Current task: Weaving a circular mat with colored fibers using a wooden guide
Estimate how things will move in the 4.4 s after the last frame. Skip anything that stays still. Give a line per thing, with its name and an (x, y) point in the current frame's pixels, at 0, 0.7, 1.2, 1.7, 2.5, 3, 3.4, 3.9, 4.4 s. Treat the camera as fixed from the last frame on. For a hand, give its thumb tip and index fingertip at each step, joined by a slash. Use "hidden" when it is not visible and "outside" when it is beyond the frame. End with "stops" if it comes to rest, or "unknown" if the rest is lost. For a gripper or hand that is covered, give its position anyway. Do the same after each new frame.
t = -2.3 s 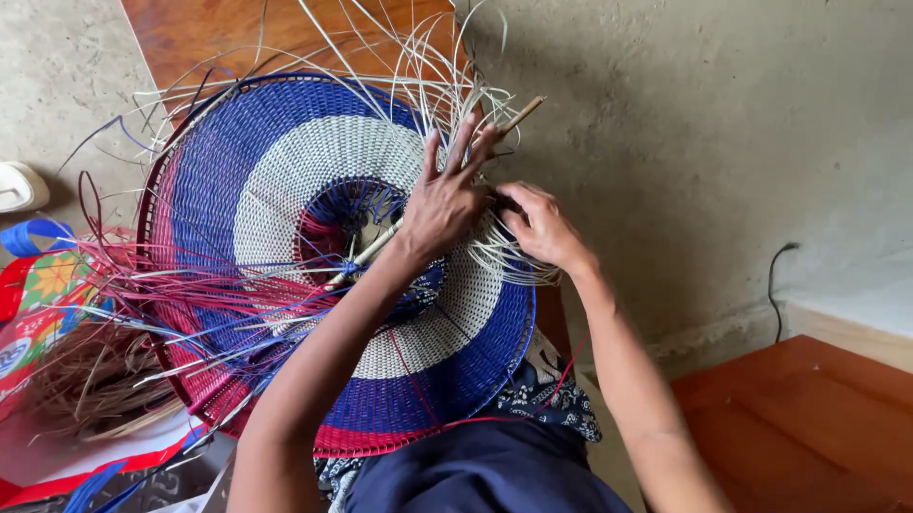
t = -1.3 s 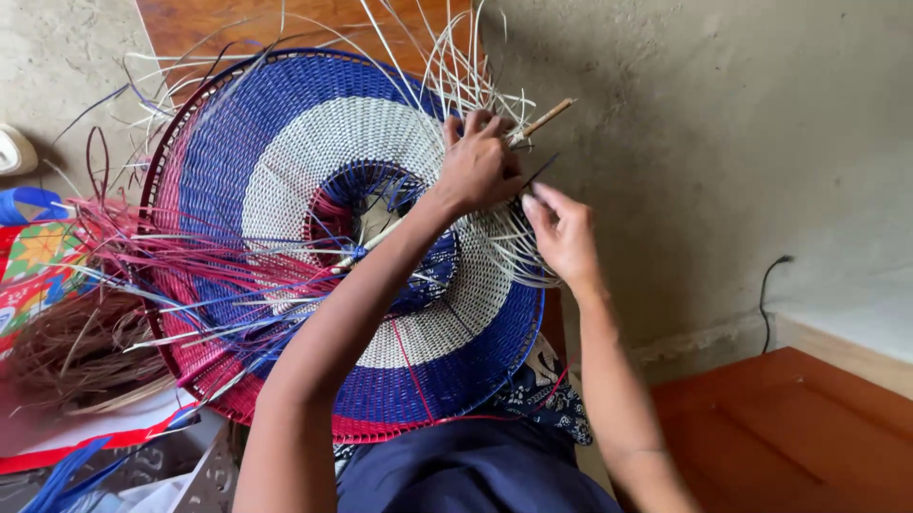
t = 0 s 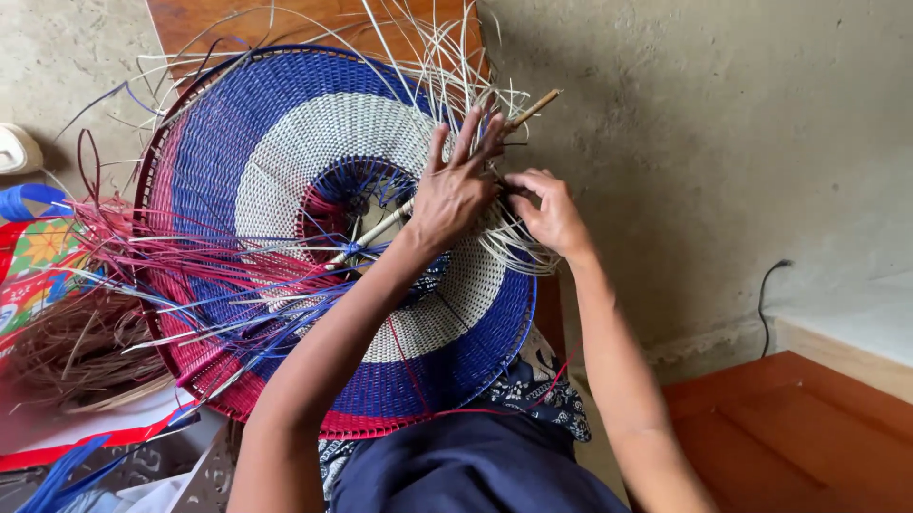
round blue, white and red woven mat: (337, 242) (340, 248) (342, 249) (343, 256) (345, 259) (360, 259) (365, 238) (361, 247) (354, 248)
long blue fiber strand: (505, 185) (696, 108) (530, 179) (531, 148) (510, 187) (485, 184) (367, 219) (489, 191) (482, 207)
left hand: (491, 185)/(485, 184) (512, 185)/(510, 174) (516, 168)/(514, 156) (512, 166)/(509, 156) (493, 184)/(491, 177) (435, 254)/(441, 247) (227, 310)/(205, 295) (469, 208)/(457, 206) (429, 236)/(416, 232)
right hand: (510, 200)/(501, 184) (765, 91)/(740, 81) (524, 190)/(517, 185) (518, 197)/(512, 196) (514, 202)/(503, 180) (524, 191)/(516, 174) (526, 182)/(520, 167) (524, 235)/(535, 213) (528, 255)/(541, 236)

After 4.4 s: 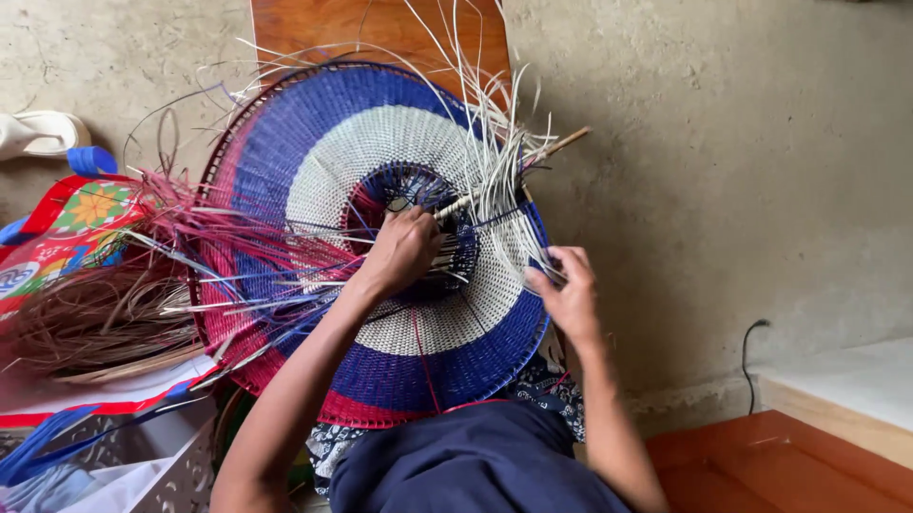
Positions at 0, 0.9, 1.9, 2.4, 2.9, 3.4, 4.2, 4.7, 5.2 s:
round blue, white and red woven mat: (371, 244) (358, 215) (356, 251) (347, 257) (353, 251) stops
long blue fiber strand: (492, 221) (491, 215) (453, 232) (585, 182) (596, 238) (580, 235) (577, 228) (599, 237) (591, 242)
left hand: (441, 243)/(429, 237) (437, 240)/(428, 240) (420, 224)/(412, 220) (450, 243)/(453, 228) (462, 245)/(456, 235) (458, 239)/(455, 241) stops
right hand: (530, 268)/(543, 252) (525, 201)/(523, 201) (474, 230)/(470, 225) (686, 142)/(692, 161) (504, 236)/(513, 242) (485, 247)/(501, 251) (480, 254)/(496, 257) (503, 234)/(505, 233) (488, 235)/(491, 235)

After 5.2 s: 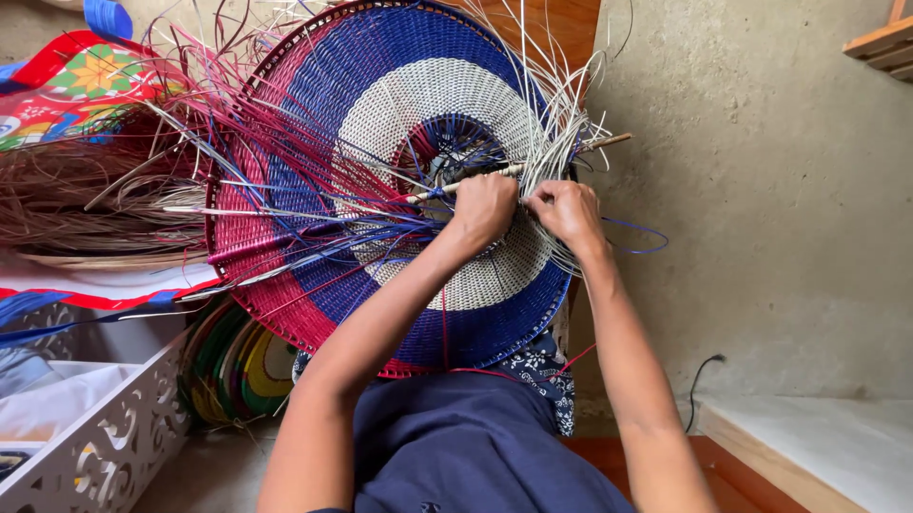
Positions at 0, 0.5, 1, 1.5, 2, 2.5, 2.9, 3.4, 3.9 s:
round blue, white and red woven mat: (392, 185) (403, 180) (396, 180) (401, 176) (413, 175) (411, 174) (423, 174) (431, 176) (424, 172)
long blue fiber strand: (631, 234) (390, 211) (504, 195) (540, 190) (541, 189) (540, 188) (550, 186) (543, 191) (529, 188)
left hand: (499, 193)/(499, 196) (229, 176)/(215, 170) (442, 160)/(437, 137) (496, 193)/(486, 189) (495, 182)/(490, 189) (499, 186)/(492, 185) (505, 192)/(499, 190) (457, 210)/(451, 206) (424, 191)/(416, 193)
right hand: (532, 202)/(533, 203) (532, 199)/(539, 200) (579, 207)/(578, 192) (574, 203)/(577, 200) (562, 209)/(565, 209) (572, 192)/(573, 179) (576, 195)/(574, 180) (586, 194)/(584, 183) (588, 194)/(585, 183)

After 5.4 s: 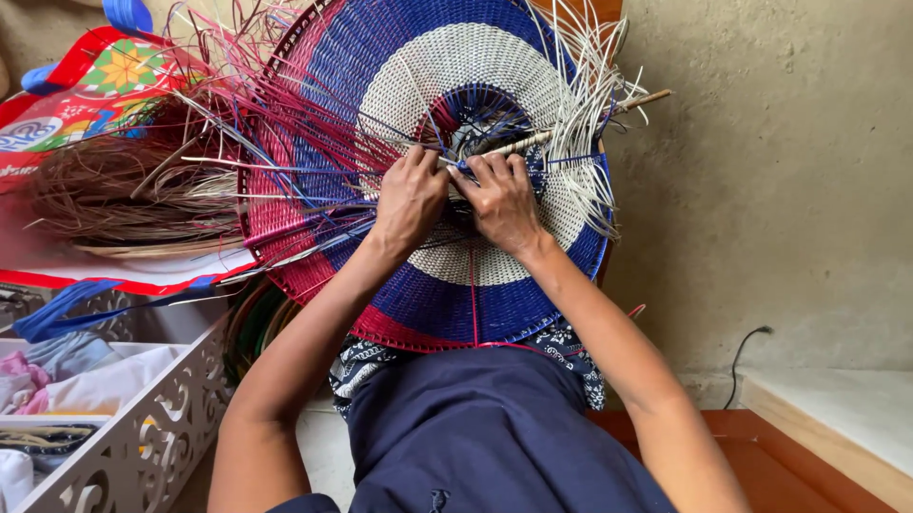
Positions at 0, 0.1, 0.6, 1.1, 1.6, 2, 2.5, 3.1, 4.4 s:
round blue, white and red woven mat: (425, 160) (426, 160) (427, 158) (440, 158) stops
left hand: (448, 175)/(441, 179) (450, 174)/(439, 180) (439, 174)/(433, 178) (443, 179)/(438, 181) (449, 186)/(445, 190) (470, 172)/(469, 163) (465, 178)/(459, 164) (453, 176)/(455, 172) (476, 160)/(473, 158)
right hand: (470, 183)/(454, 172) (469, 183)/(454, 171) (465, 176)/(450, 167) (462, 189)/(456, 176) (462, 179)/(463, 188) (477, 185)/(476, 195) (473, 199)/(477, 204) (473, 209)/(476, 217) (520, 163)/(512, 157)

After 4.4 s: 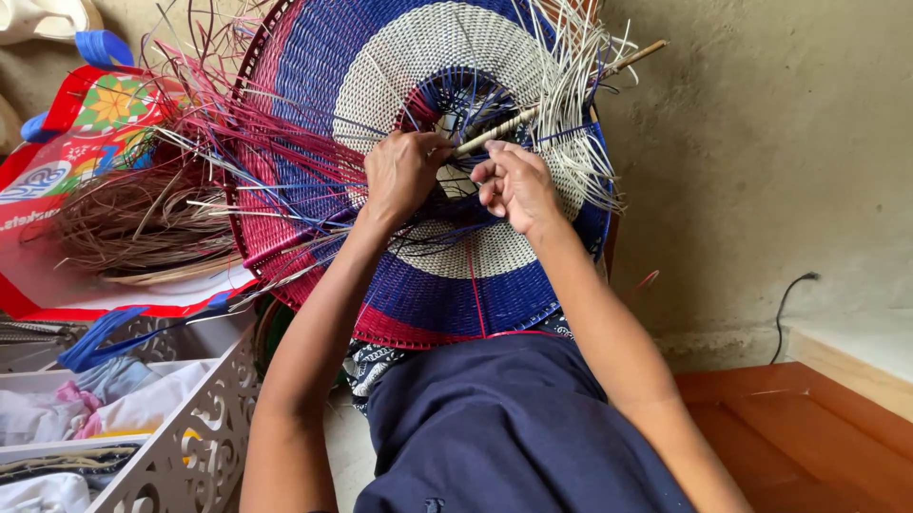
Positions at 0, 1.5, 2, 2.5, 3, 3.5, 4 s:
round blue, white and red woven mat: (418, 155) (414, 157) (411, 159) (404, 159) stops
left hand: (448, 153)/(445, 150) (449, 172)/(448, 151) (442, 171)/(444, 151) (477, 160)/(475, 164) (479, 153)/(480, 159) (438, 167)/(436, 164) (428, 170)/(423, 170)
right hand: (494, 148)/(487, 143) (486, 176)/(489, 176) (494, 178)/(496, 182) (525, 146)/(528, 145) (538, 139)/(539, 138) (533, 148)/(528, 144) (521, 194)/(516, 201)

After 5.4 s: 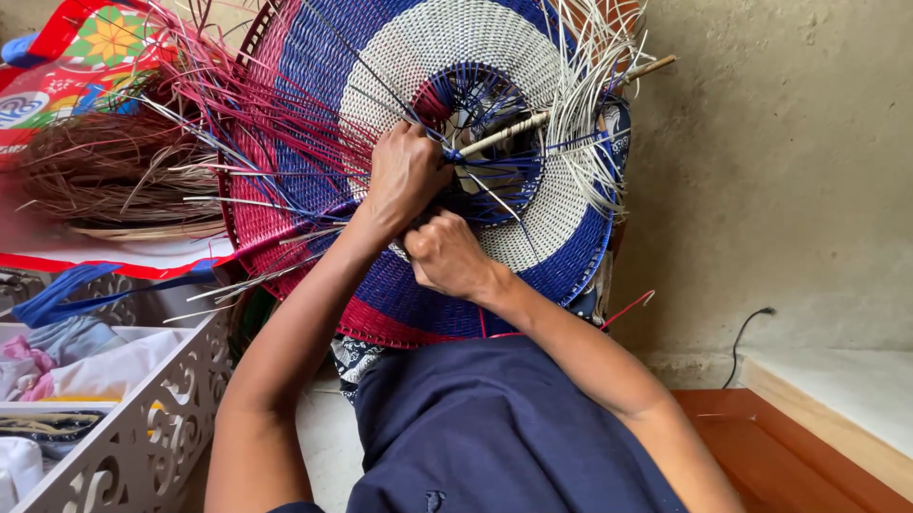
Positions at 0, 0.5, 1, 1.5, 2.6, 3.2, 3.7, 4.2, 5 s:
left hand: (447, 170)/(432, 160) (432, 157)/(427, 152) (442, 163)/(427, 157) (430, 161)/(426, 155) (433, 138)/(425, 155) (441, 161)/(429, 149) (428, 148)/(420, 145) (432, 149)/(425, 151) (439, 149)/(441, 145)
right hand: (421, 253)/(423, 255) (459, 159)/(464, 143) (452, 162)/(459, 147) (452, 160)/(459, 146) (453, 161)/(459, 162) (505, 145)/(504, 152) (448, 153)/(443, 154) (444, 150)/(442, 151) (434, 150)/(448, 140)

